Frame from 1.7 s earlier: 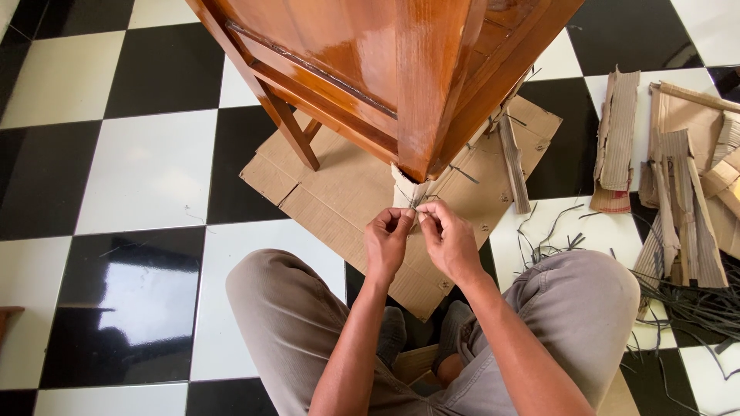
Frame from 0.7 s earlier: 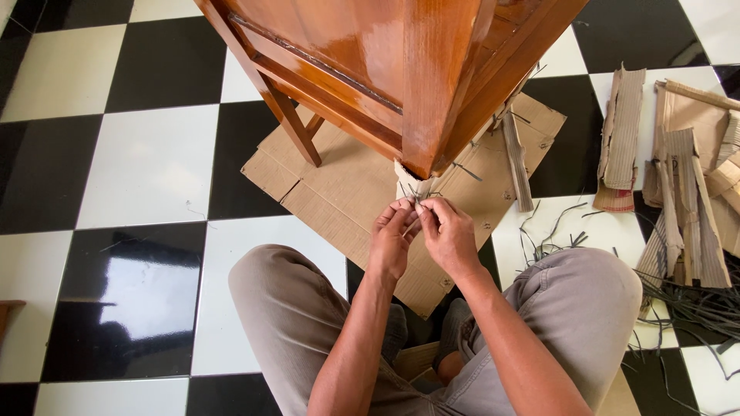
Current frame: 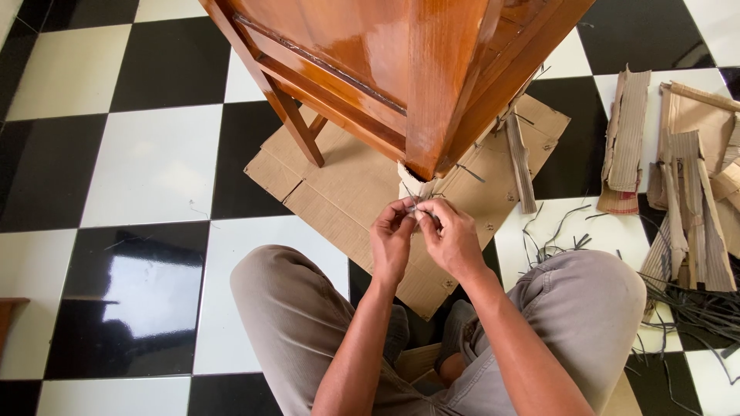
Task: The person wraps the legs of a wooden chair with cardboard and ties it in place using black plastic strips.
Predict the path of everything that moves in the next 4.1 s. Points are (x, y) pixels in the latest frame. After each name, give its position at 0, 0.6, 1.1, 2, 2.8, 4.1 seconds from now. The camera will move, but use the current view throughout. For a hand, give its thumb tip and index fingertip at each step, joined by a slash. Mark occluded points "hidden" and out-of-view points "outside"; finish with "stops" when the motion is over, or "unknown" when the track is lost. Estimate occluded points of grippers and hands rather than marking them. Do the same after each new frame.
black plastic strip: (416, 202) (418, 196) (422, 192) (424, 192) (418, 193) (422, 187)
left hand: (417, 215)/(417, 200) (404, 201)/(404, 203) (401, 188)/(403, 193) (403, 194)/(407, 197) (393, 187)/(395, 190) (419, 195)/(421, 197)
right hand: (420, 214)/(415, 210) (434, 199)/(437, 200) (444, 195)/(440, 195) (448, 196)/(434, 193) (439, 202)/(428, 203) (428, 195)/(423, 188)

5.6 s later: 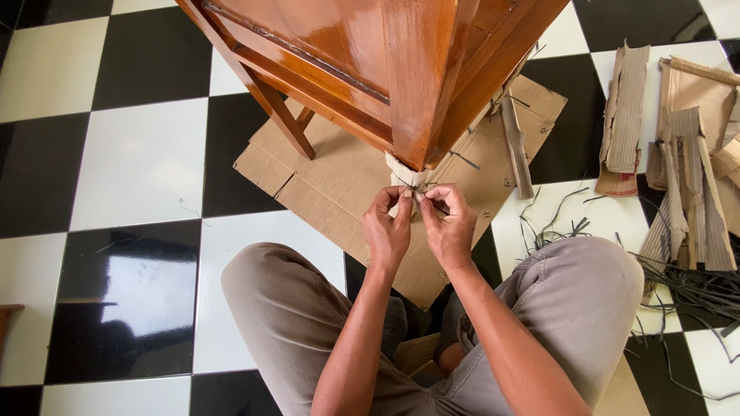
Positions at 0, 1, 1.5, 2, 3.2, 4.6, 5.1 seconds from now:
black plastic strip: (414, 188) (412, 189) (412, 188) (412, 187) (414, 191) (394, 200) (394, 200)
left hand: (406, 196)/(410, 193) (405, 199)/(410, 192) (407, 197)/(409, 190) (405, 194)/(407, 191) (405, 187)/(404, 188) (429, 226)/(427, 228) (474, 276)/(472, 277)
right hand: (419, 197)/(425, 196) (416, 196)/(413, 191) (418, 198)/(415, 195) (418, 197)/(418, 194) (424, 213)/(432, 226) (437, 250)/(438, 251) (488, 272)/(490, 271)

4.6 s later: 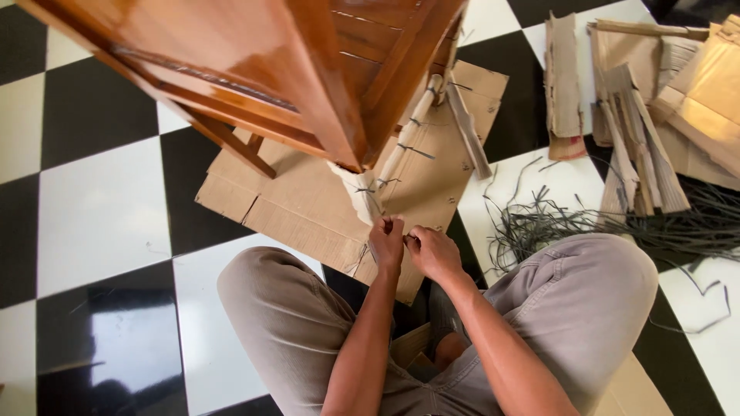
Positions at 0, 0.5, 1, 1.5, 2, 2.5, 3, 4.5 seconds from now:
short black plastic strip: hidden hidden (495, 225) (457, 241) (433, 245) (423, 239) (394, 241) (433, 223)
left hand: (401, 219)/(400, 222) (455, 259)/(454, 261) (457, 272)/(455, 273) (455, 251)/(452, 255) (434, 242)/(436, 246) (421, 242)/(423, 244) (394, 241)/(395, 244) (456, 265)/(449, 258)
right hand: (411, 241)/(414, 243) (467, 253)/(469, 252) (486, 238)/(491, 230) (470, 238)/(463, 233) (447, 256)/(445, 258) (433, 260)/(432, 262) (405, 260)/(407, 266) (518, 257)/(519, 252)

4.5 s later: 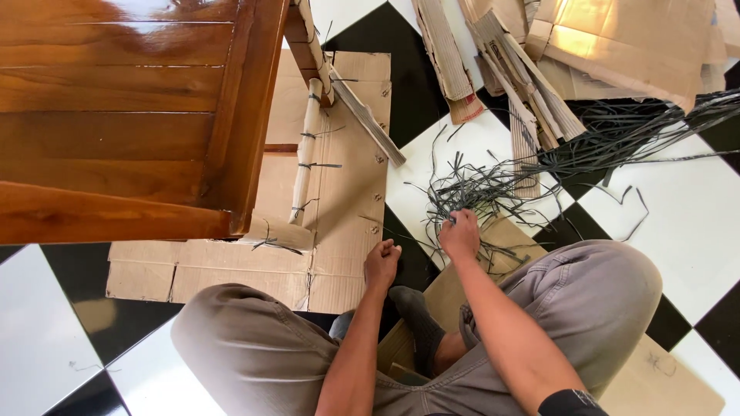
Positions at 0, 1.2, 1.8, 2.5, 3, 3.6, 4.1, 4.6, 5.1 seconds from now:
black plastic strip: (435, 150) (435, 150) (435, 150) (435, 150) (445, 147) (388, 189) (343, 218) (320, 227) (301, 158)
left hand: (399, 248)/(392, 242) (397, 248)/(393, 244) (399, 246)/(396, 241) (391, 245)/(387, 243) (386, 242)/(383, 239) (370, 228)/(369, 224) (343, 219)/(345, 219) (295, 232)/(299, 237) (241, 212)/(242, 211)
right hand: (450, 221)/(451, 216) (437, 208)/(433, 192) (428, 216)/(429, 214) (439, 187)/(438, 175) (438, 172)/(440, 164) (384, 191)/(385, 183) (348, 226)/(350, 221) (333, 224)/(336, 222) (320, 157)/(327, 157)

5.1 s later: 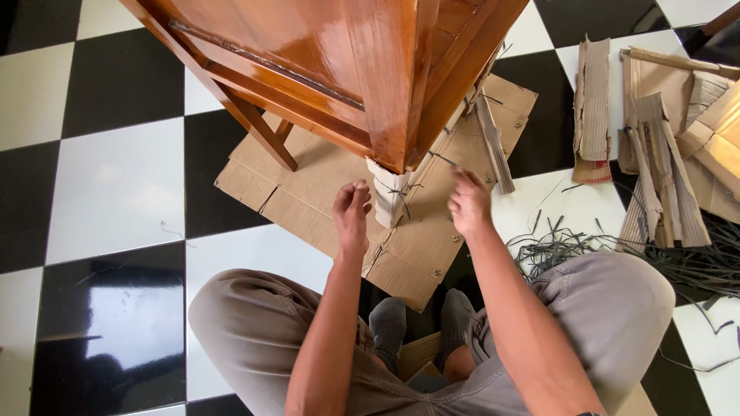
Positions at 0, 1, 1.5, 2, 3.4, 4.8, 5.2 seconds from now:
black plastic strip: (430, 162) (394, 202) (400, 219) stops
left hand: (364, 184)/(363, 184) (371, 207)/(375, 210) (393, 217)/(394, 217) (400, 219)/(399, 219) (408, 223)/(406, 226) (403, 232)/(399, 228) (396, 226)/(393, 222)
right hand: (453, 168)/(458, 171) (417, 192)/(420, 196) (405, 223)/(402, 225) (399, 228)/(394, 236) (398, 217)/(399, 210) (408, 226)/(399, 220) (404, 226)/(399, 222)

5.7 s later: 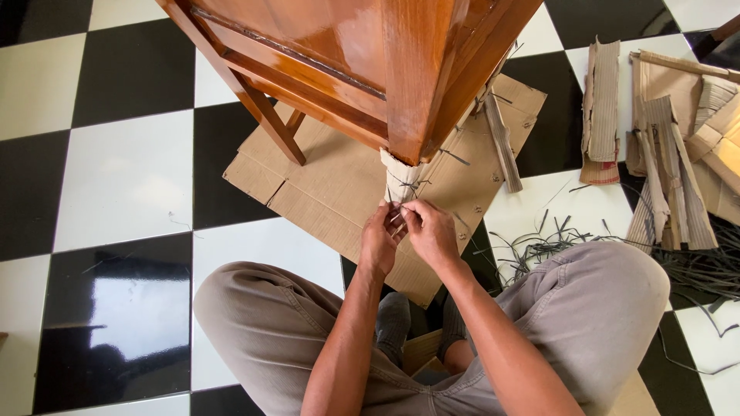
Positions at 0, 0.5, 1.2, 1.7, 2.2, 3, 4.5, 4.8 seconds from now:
left hand: (382, 200)/(398, 202) (386, 200)/(402, 198) (392, 206)/(390, 204) (388, 200)/(386, 198) (386, 202)/(387, 198) (385, 204)/(395, 201) (382, 198)/(392, 195) (398, 201)/(401, 204)
right hand: (404, 211)/(402, 211) (406, 213)/(401, 209) (423, 205)/(420, 202) (424, 212)/(419, 202) (422, 217)/(413, 204) (428, 210)/(417, 198) (410, 205)/(405, 201) (409, 206)/(403, 202)

